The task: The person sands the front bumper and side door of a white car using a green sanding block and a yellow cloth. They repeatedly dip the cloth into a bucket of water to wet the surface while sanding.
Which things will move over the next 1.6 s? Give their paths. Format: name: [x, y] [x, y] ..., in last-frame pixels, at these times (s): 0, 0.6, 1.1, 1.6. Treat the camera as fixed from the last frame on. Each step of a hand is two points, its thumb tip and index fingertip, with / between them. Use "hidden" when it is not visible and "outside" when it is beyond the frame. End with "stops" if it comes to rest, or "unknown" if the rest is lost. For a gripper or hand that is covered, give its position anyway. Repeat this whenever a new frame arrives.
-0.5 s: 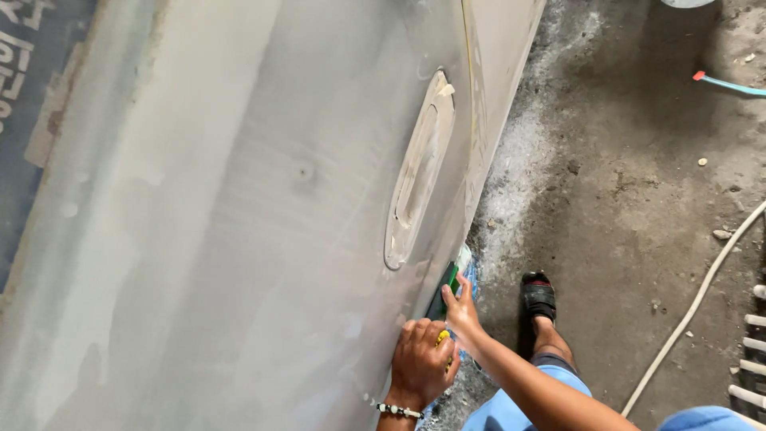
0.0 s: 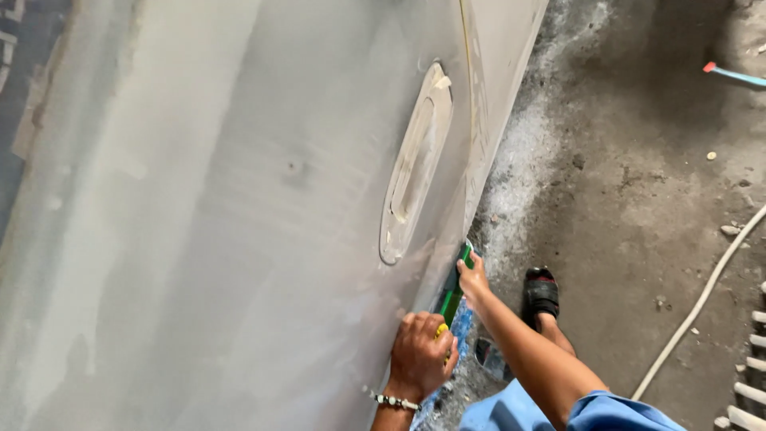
green sanding block: [456, 283] [456, 295] [449, 288] [429, 310]
yellow and dark cloth: [442, 334] [445, 339] [444, 339] [428, 370]
left hand: [457, 346]/[447, 344] [459, 343]/[448, 342] [459, 345]/[448, 345] [400, 357]/[421, 350]
right hand: [459, 265]/[471, 255] [453, 280]/[465, 268] [450, 276]/[463, 267] [426, 311]/[447, 288]

